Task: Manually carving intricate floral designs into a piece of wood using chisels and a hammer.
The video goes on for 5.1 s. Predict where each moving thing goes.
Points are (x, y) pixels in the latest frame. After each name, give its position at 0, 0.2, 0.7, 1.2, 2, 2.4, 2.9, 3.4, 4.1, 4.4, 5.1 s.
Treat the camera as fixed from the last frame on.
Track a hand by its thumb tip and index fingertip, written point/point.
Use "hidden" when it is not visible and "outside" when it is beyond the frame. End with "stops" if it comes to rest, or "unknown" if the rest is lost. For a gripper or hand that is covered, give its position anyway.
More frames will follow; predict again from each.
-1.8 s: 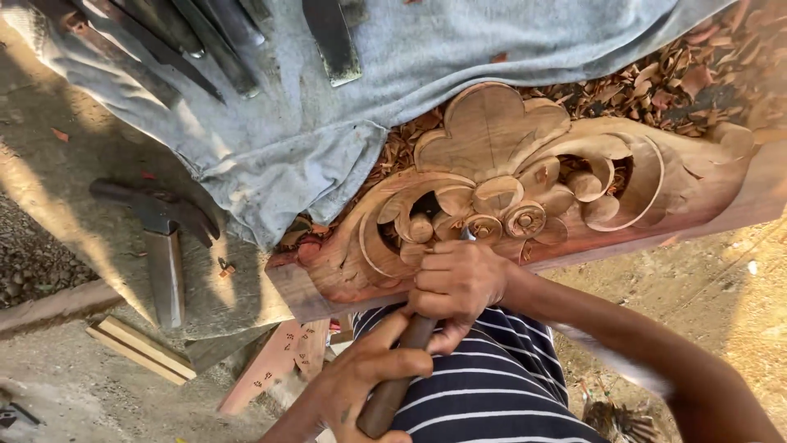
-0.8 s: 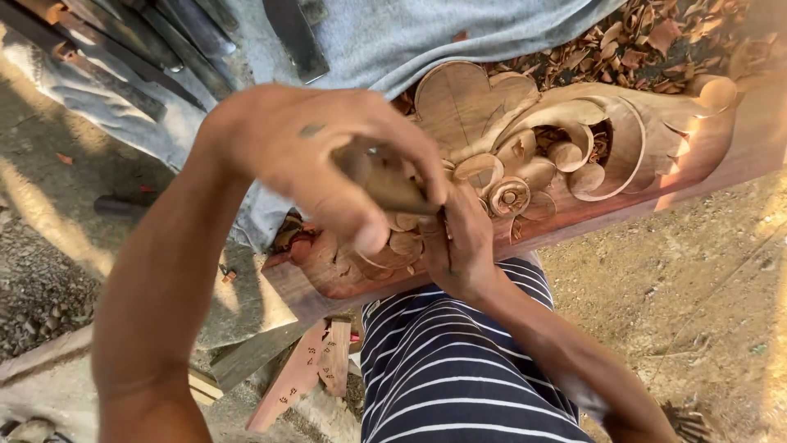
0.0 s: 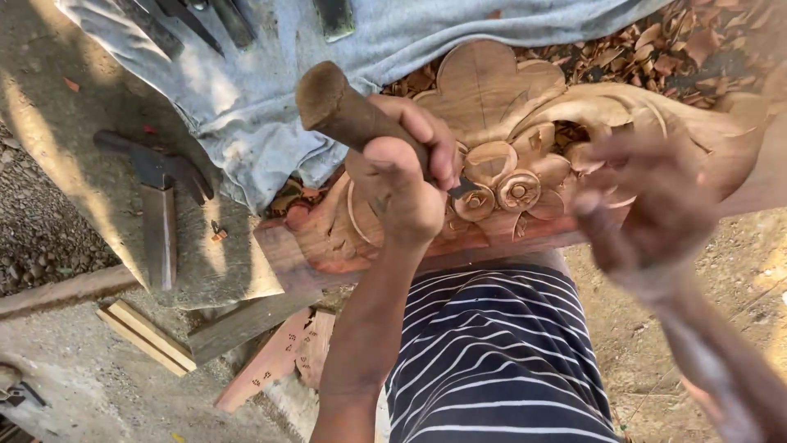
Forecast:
wide chisel with brown wooden handle: (387, 138) (400, 136) (430, 168) (533, 70) (459, 98) (446, 108) (643, 69) (512, 76) (572, 68) (673, 80) (622, 116)
left hand: (379, 164)/(419, 137) (413, 167)/(441, 135) (478, 139)/(496, 116) (538, 99)/(557, 87) (463, 139)/(498, 127) (458, 152)/(491, 146) (606, 105)/(577, 151) (496, 115)/(535, 123) (549, 102)/(546, 124) (631, 114)/(581, 163) (576, 112)/(595, 72)
right hand: (574, 193)/(580, 190) (543, 124)/(566, 68) (358, 221)/(356, 186) outside/(515, 35) (656, 106)/(648, 17) (416, 116)/(400, 92) (632, 47)/(614, 60) (716, 93)/outside outside/(564, 53) outside/(671, 70) outside/(599, 48)

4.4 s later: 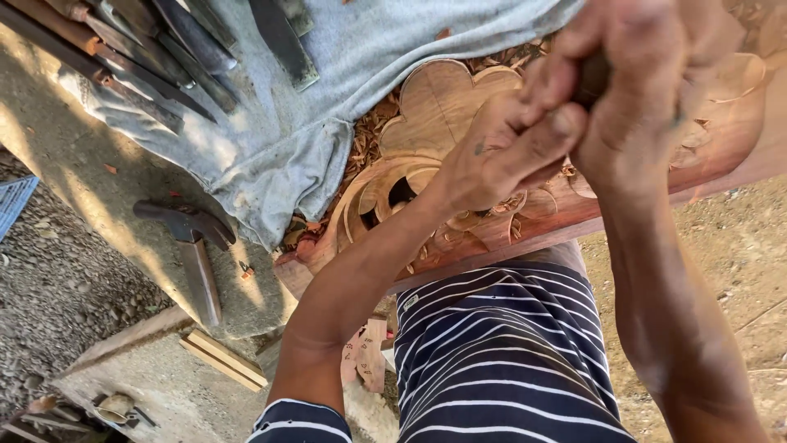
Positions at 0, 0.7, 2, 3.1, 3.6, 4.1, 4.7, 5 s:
wide chisel with brown wooden handle: (584, 86) (510, 138) (424, 154) (450, 342) (439, 344) (356, 318) (278, 284) (278, 77)
left hand: (550, 127)/(535, 169) (482, 144)/(512, 91) (429, 244)/(462, 219) (458, 438)/(462, 355) (429, 432)/(439, 363) (298, 409)/(359, 367) (215, 320)/(272, 292) (219, 69)/(238, 66)
right hand: (654, 30)/(581, 77) (502, 54)/(466, 100) (642, 306)/(641, 264) (476, 391)/(448, 318) (440, 360)/(438, 313) (361, 325)/(372, 291) (454, 341)/(446, 295) (562, 174)/(571, 130)

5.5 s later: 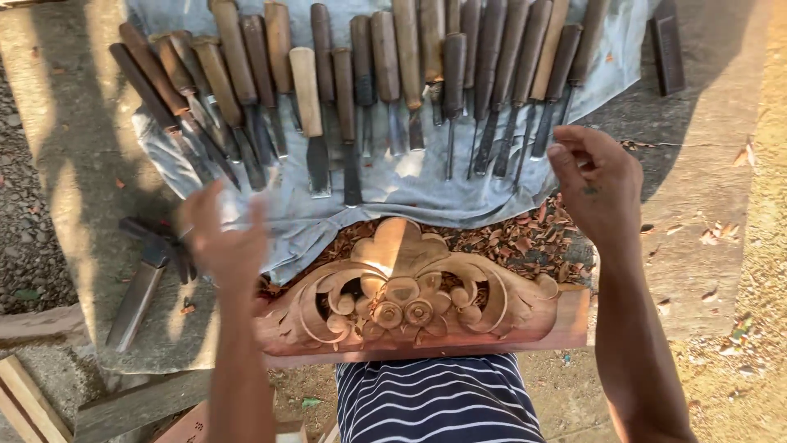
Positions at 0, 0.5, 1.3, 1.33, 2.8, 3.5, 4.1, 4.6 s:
claw hammer: (151, 266) (146, 257) (171, 276) (170, 276) (159, 257) (154, 255) (151, 259) (162, 255)
narrow gouge with dark wooden handle: (453, 101) (453, 101) (453, 101) (453, 101) (453, 101) (462, 110) (464, 105) (496, 269)
left hand: (259, 203)/(225, 183) (143, 251)/(131, 260) (158, 273)/(147, 278) (159, 271)/(148, 278) (147, 260)/(141, 265) (141, 255)/(139, 262) (138, 257)/(136, 263) (158, 251)/(148, 251)
right hand: (553, 154)/(560, 138) (387, 415)/(374, 387) (300, 148)/(288, 120) (302, 148)/(289, 119) (424, 74)/(458, 55) (452, 88)/(456, 89) (447, 105)/(459, 102) (436, 274)/(441, 270)

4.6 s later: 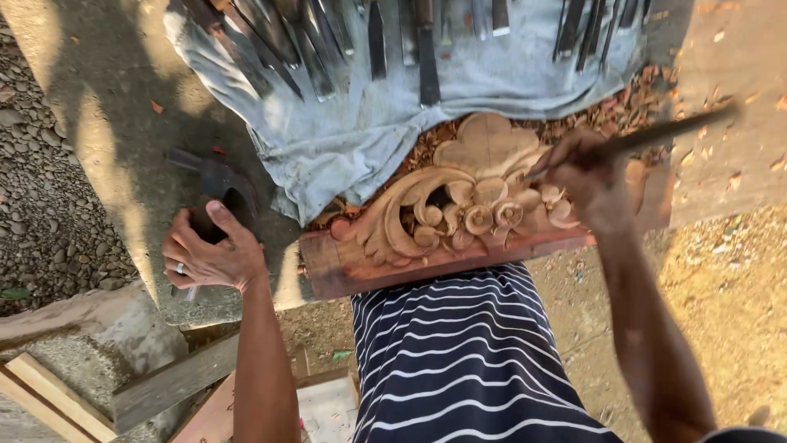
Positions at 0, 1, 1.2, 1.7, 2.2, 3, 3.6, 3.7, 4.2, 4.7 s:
claw hammer: (210, 212) (224, 211) (356, 152) (591, 233) (584, 238) (548, 200) (576, 224) (578, 226) (585, 230) (562, 216)
narrow gouge with dark wooden handle: (633, 140) (552, 240) (538, 248) hidden hidden (587, 268) (584, 250) (583, 248) (581, 238) hidden
left hand: (208, 205)/(191, 211) (255, 211)/(237, 197) (366, 181)/(361, 151) (558, 227)/(638, 195) (599, 229)/(643, 244) (535, 200)/(618, 199) (565, 219)/(647, 229) (566, 219)/(646, 233) (571, 211)/(653, 238) (563, 199)/(632, 222)
right hand: (550, 166)/(558, 159) (505, 224)/(508, 224) (497, 224)/(503, 225) (489, 243)/(498, 244) (472, 251)/(477, 253) (491, 243)/(493, 249) (486, 248)/(487, 252) (482, 252)/(484, 254) (475, 248)/(476, 251) (472, 257)/(473, 258)

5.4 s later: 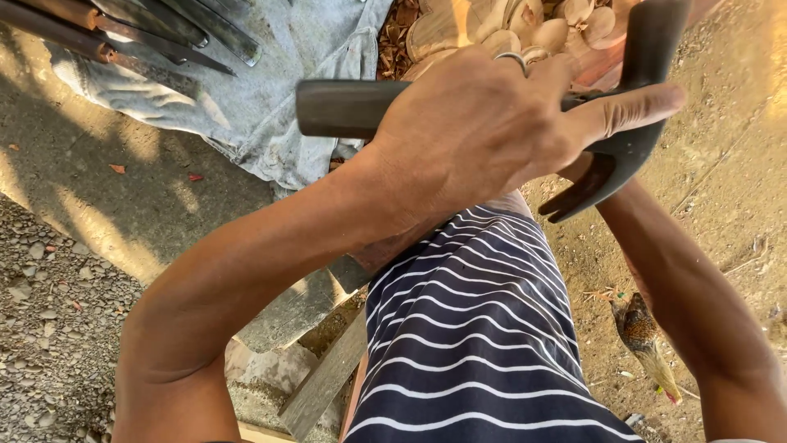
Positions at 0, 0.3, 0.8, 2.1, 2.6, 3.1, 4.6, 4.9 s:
claw hammer: (572, 113) (581, 77) (622, 77) (437, 223) (437, 323) (441, 352) (474, 389) (504, 332)
narrow gouge with dark wooden handle: hidden hidden hidden (518, 14) (502, 179) (497, 167) (505, 168) (508, 159)
left hand: (565, 111)/(670, 93) (577, 66)/(713, 17) (579, 62)/(741, 30) (459, 229)/(398, 190) (469, 276)/(358, 315) (481, 315)/(442, 313) (569, 412)/(545, 416) (525, 299)/(501, 299)
right hand: (514, 188)/(516, 187) (517, 187)/(518, 186) (513, 172)/(514, 170) (524, 58)/(515, 28) (519, 213)/(508, 194) (509, 184)/(497, 171) (513, 178)/(515, 163) (518, 168)/(518, 157)

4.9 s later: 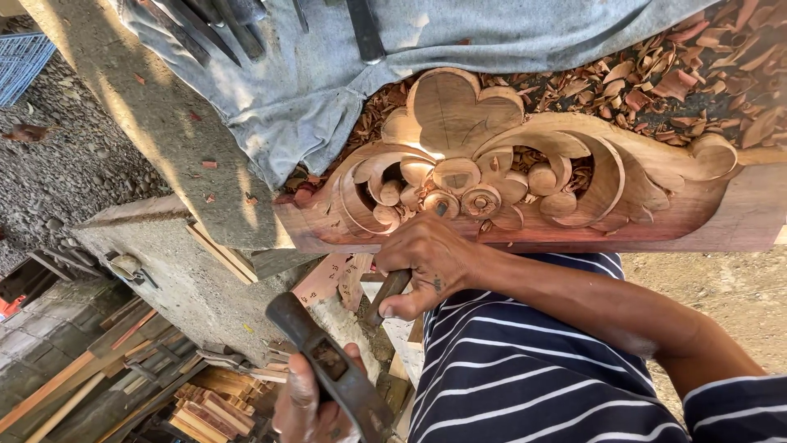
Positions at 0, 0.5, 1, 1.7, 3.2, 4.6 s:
claw hammer: (332, 373) (372, 369) (325, 385) (348, 390) (349, 361) (308, 351)
narrow gouge with dark wooden handle: (396, 281) (403, 284) (407, 305) (400, 299) (415, 290) (394, 187)
left hand: (373, 352)/(346, 350) (392, 350)/(359, 349) (284, 375)/(321, 359) (313, 385)/(350, 368) (365, 357)/(326, 350) (340, 343)/(272, 362)
right hand: (386, 304)/(413, 276) (397, 299)/(416, 277) (398, 339)/(426, 293) (384, 325)/(424, 292) (391, 286)/(426, 260) (409, 222)/(423, 208)

